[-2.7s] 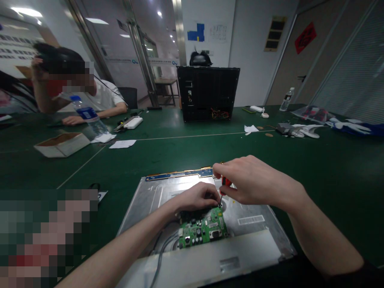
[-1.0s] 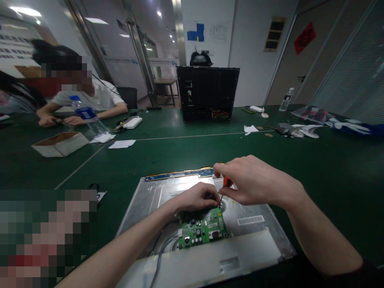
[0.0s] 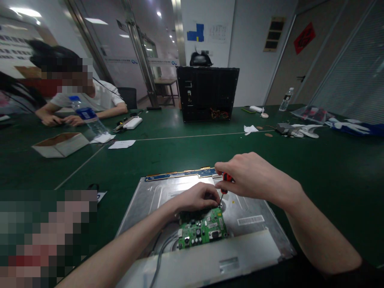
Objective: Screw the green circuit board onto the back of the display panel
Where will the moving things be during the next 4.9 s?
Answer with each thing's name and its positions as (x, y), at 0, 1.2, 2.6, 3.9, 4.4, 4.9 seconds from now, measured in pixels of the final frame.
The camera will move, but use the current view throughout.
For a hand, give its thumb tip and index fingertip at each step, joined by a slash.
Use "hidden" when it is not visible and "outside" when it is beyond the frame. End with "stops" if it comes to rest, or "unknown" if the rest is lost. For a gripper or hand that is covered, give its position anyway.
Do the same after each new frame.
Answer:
right hand: (176, 184)/(180, 180) (177, 185)/(177, 179) (180, 190)/(179, 184) (182, 190)/(178, 185) (178, 191)/(178, 183) (179, 184)/(178, 181)

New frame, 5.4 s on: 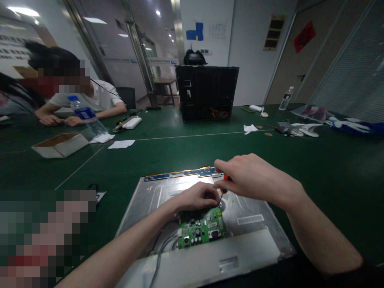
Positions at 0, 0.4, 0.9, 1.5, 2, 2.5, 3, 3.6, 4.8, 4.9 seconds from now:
right hand: (175, 182)/(178, 177) (180, 190)/(174, 183) (175, 182)/(179, 180) (174, 183)/(181, 182) (178, 190)/(177, 182) (179, 189)/(177, 182) (182, 192)/(175, 183) (182, 187)/(179, 181) (180, 192)/(174, 183) (178, 193)/(173, 183)

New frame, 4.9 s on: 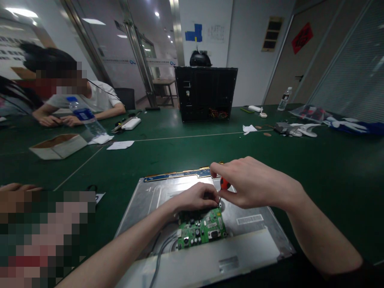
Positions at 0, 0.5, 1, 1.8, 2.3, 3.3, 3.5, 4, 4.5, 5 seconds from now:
right hand: (177, 194)/(173, 183) (179, 192)/(173, 183) (179, 194)/(171, 183) (176, 185)/(177, 181) (179, 186)/(175, 183) (178, 189)/(176, 186) (181, 194)/(175, 187) (180, 194)/(177, 188) (180, 187)/(179, 187) (180, 189)/(178, 186)

